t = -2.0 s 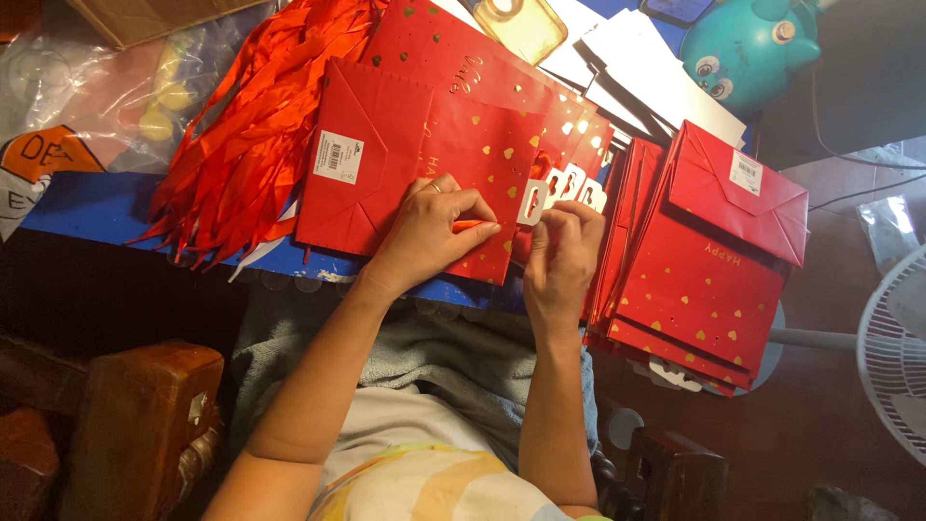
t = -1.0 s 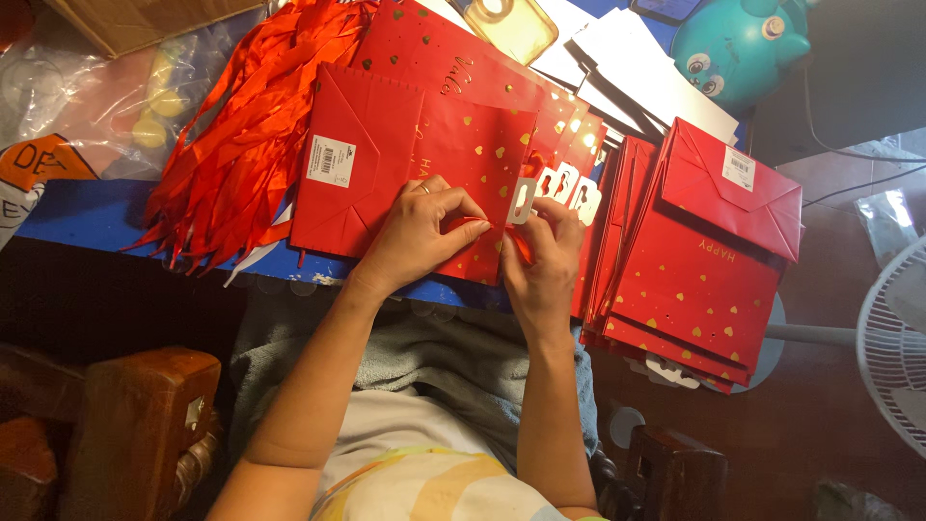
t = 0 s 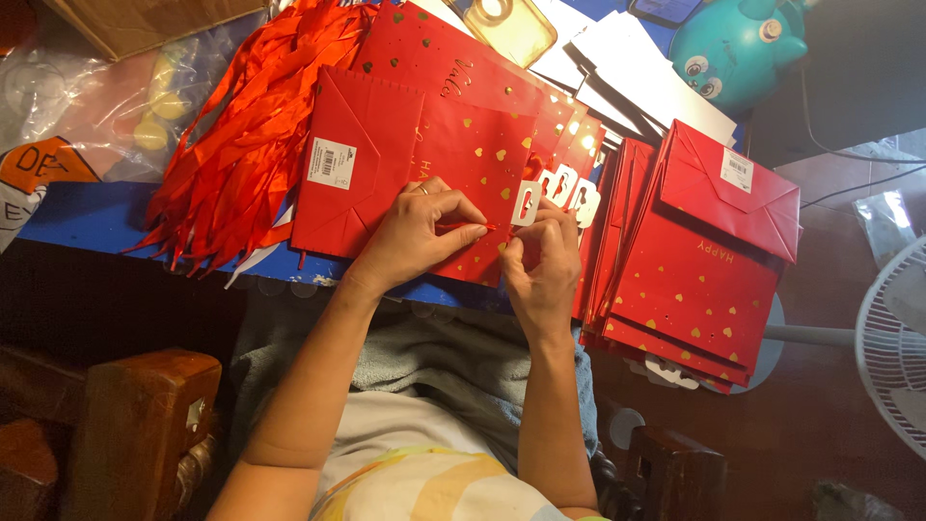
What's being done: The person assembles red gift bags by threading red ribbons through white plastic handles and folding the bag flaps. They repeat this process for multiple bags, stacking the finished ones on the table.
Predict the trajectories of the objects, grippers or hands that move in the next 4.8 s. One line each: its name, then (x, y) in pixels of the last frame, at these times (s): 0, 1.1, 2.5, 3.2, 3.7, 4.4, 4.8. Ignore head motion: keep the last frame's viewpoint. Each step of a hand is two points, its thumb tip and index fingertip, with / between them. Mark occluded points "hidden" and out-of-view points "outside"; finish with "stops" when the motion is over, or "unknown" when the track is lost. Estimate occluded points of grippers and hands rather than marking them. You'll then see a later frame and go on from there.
red gift bag with gold hearts: (412, 177) (393, 243) (383, 282) (313, 151) (273, 95) (291, 24) (291, 24)
red ribbon handle: (460, 227) (441, 288) (436, 319) (374, 197) (343, 136) (348, 56) outside
left hand: (484, 235)/(477, 225) (463, 292)/(457, 280) (434, 317)/(426, 313) (380, 195)/(376, 192) (343, 140)/(339, 135) (320, 86)/(335, 50) outside
right hand: (514, 238)/(521, 237) (476, 295)/(482, 275) (451, 324)/(456, 317) (407, 202)/(402, 194) (348, 143)/(347, 136) (383, 43)/(399, 30) outside

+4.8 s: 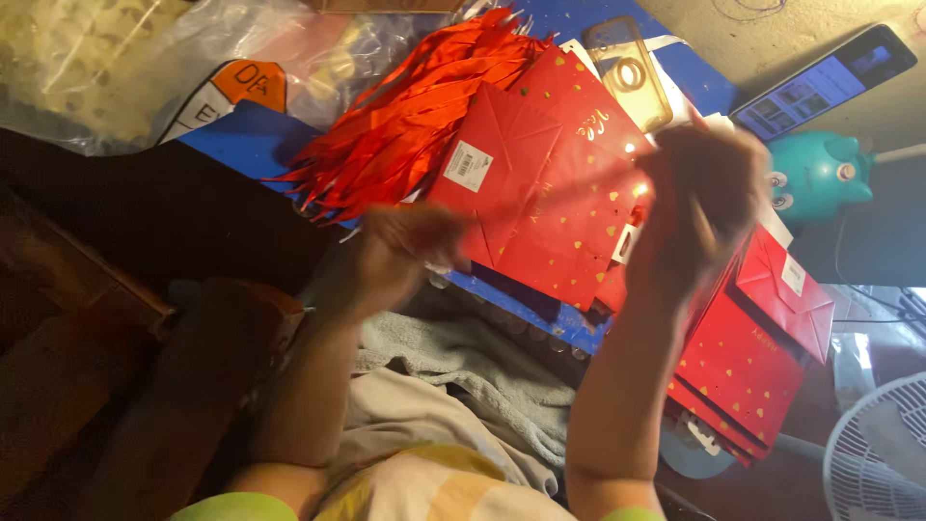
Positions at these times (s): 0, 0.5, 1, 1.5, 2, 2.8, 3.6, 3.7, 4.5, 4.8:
red gift bag with gold hearts: (532, 200) (532, 200) (465, 200) (455, 188) (466, 169) (474, 150) (511, 200) (514, 203) (488, 201) (489, 201)
left hand: (467, 240)/(486, 228) (415, 157)/(412, 117) (440, 233)/(419, 171) (427, 216)/(419, 165) (439, 189)/(434, 145) (446, 163)/(441, 123) (486, 223)/(480, 185) (490, 228)/(484, 189) (466, 236)/(461, 183) (469, 248)/(460, 188)
right hand: (675, 154)/(688, 146) (551, 108)/(544, 93) (478, 195)/(474, 187) (459, 180)/(459, 169) (463, 169)/(470, 146) (471, 144)/(476, 138) (510, 205)/(517, 200) (515, 207)/(519, 204) (501, 195)/(502, 193) (517, 191)/(518, 192)

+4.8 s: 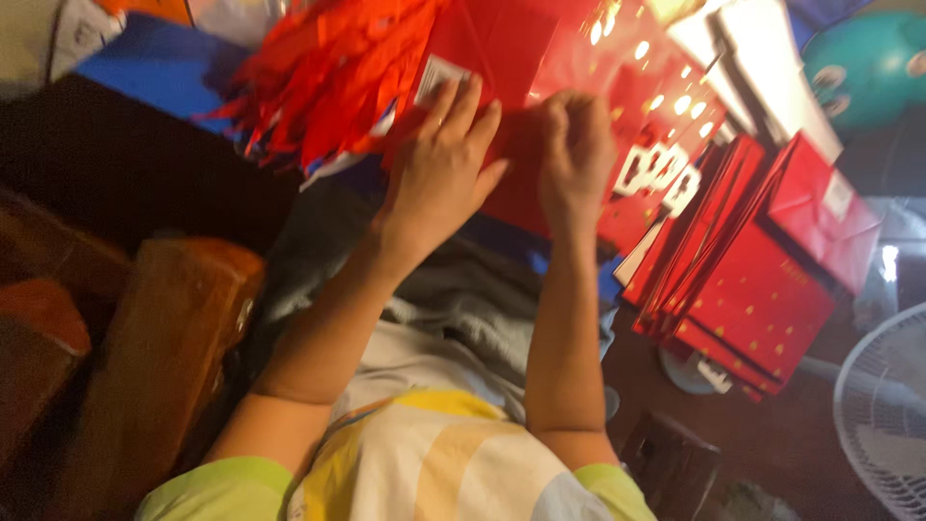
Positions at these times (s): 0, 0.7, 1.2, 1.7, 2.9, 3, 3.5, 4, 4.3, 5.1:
red gift bag with gold hearts: (521, 116) (469, 136) (469, 136) (469, 136) (432, 129) (434, 128) (393, 118) (348, 128) (334, 152) (412, 179)
left hand: (502, 167)/(492, 102) (484, 274)/(479, 282) (461, 269)/(455, 264) (488, 222)/(485, 181) (519, 171)/(535, 90) (520, 167)/(532, 90) (504, 219)/(490, 109) (421, 193)/(437, 163) (398, 214)/(403, 193) outside
right hand: (552, 102)/(552, 103) (503, 287)/(539, 270) (497, 281)/(518, 259) (596, 141)/(599, 133) outside outside (525, 184)/(530, 166) (481, 218)/(481, 196) (403, 250)/(400, 227) (404, 231)/(415, 218)

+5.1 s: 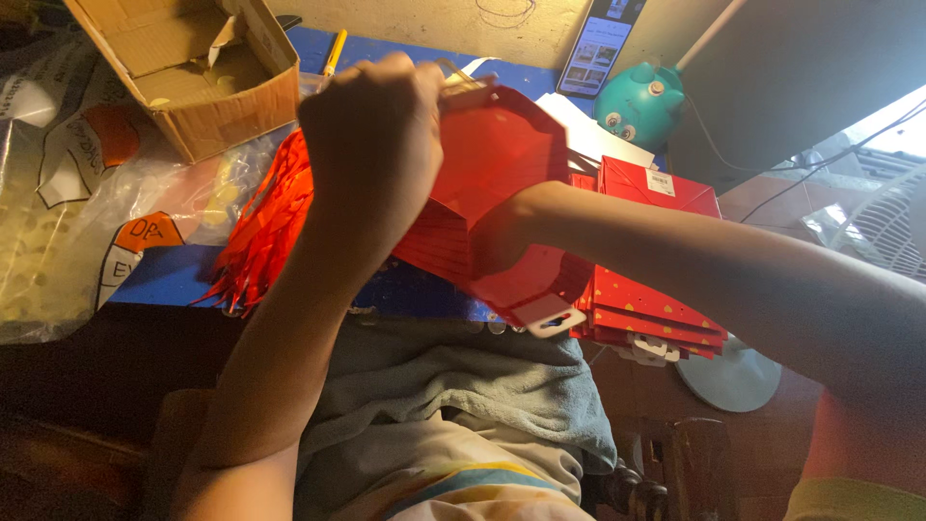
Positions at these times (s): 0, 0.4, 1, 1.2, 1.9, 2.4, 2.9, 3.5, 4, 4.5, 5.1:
red gift bag with gold hearts: (485, 203) (493, 210) (402, 161) (407, 163) (430, 208) (436, 243) (445, 216) (434, 218) (449, 224) (616, 239) (615, 256)
left hand: (419, 93)/(422, 93) (412, 117)/(418, 110) (356, 91)/(360, 80) (351, 106)/(345, 79) (323, 229)/(271, 175) (343, 289)/(355, 226) (327, 258)/(361, 178) (349, 196)/(358, 174) (394, 217)/(378, 174) (579, 254)/(572, 193) (609, 289)/(608, 241)
right hand: (481, 261)/(482, 258) (461, 249)/(463, 248) (452, 111)/(445, 89) (626, 53)/(621, 2) (577, 234)/(581, 171) (529, 230)/(504, 216) (567, 209)/(498, 205) (514, 207)/(500, 183) (527, 221)/(514, 202) (677, 238)/(684, 223) (660, 258)/(677, 245)

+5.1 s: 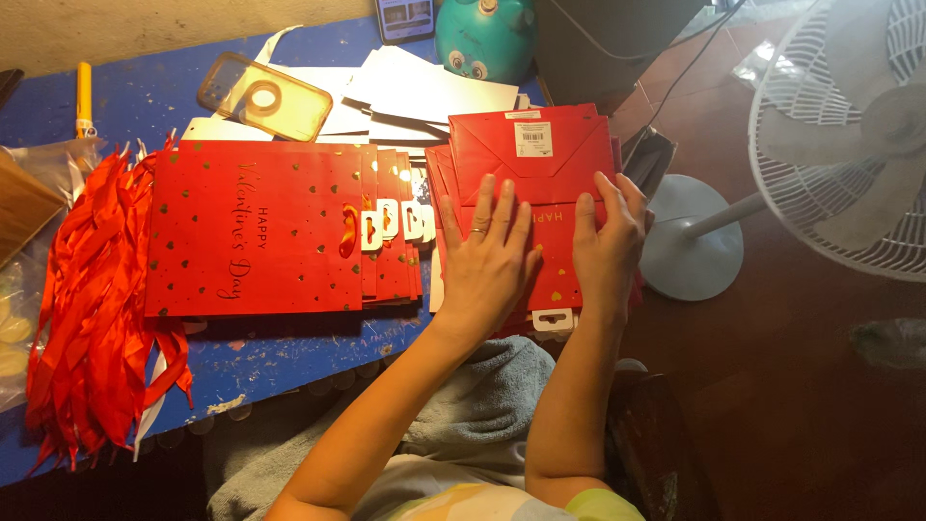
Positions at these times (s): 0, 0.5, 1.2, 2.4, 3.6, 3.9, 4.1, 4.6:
red gift bag with gold hearts: (535, 214) (537, 211) (570, 129) stops
red gift bag with gold hearts: (256, 229) (256, 229) (277, 201) (257, 160) (265, 153) (262, 149) (266, 149) (266, 155)
red ribbon handle: (349, 232) (349, 232) (349, 232) (295, 148) (300, 142) (295, 141) (305, 141) (300, 125)
left hand: (540, 252)/(523, 201) (550, 262)/(533, 214) (399, 235)/(346, 185) (368, 139)/(353, 127) (344, 143)/(348, 145) (334, 143)/(343, 145) (335, 140)/(341, 142) (331, 148)/(337, 147)
right hand: (585, 198)/(599, 176) (581, 204)/(595, 184) (407, 228)/(404, 191) (398, 143)/(387, 134) (363, 148)/(362, 145) (364, 154)/(359, 145) (358, 153)/(359, 154) (369, 149)/(364, 159)

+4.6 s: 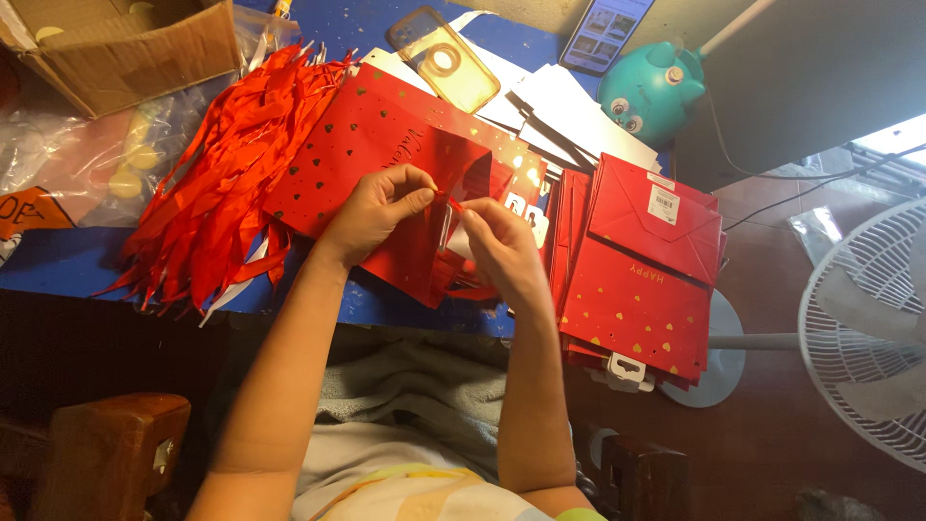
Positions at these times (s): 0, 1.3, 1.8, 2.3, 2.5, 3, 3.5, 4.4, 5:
red gift bag with gold hearts: (379, 181) (393, 184) (394, 186) (395, 184) (396, 184) (392, 189) (396, 192) (390, 190) (392, 176)
red ribbon handle: (447, 203) (440, 227) (440, 229) (447, 232) (443, 229) (442, 230) (457, 236) (449, 238) (443, 233)
left hand: (434, 193)/(438, 193) (450, 197)/(452, 198) (442, 182)/(443, 180) (462, 197)/(463, 194) (472, 213)/(468, 190) (465, 214)/(463, 210) (461, 226)/(458, 225) (460, 205)/(455, 204) (461, 190)/(455, 191)
right hand: (469, 213)/(458, 216) (489, 219)/(480, 213) (488, 221)/(480, 217) (488, 219)/(482, 209) (485, 218)/(480, 205) (482, 222)/(477, 211) (487, 226)/(482, 216) (483, 229)/(478, 217) (484, 214)/(477, 206)

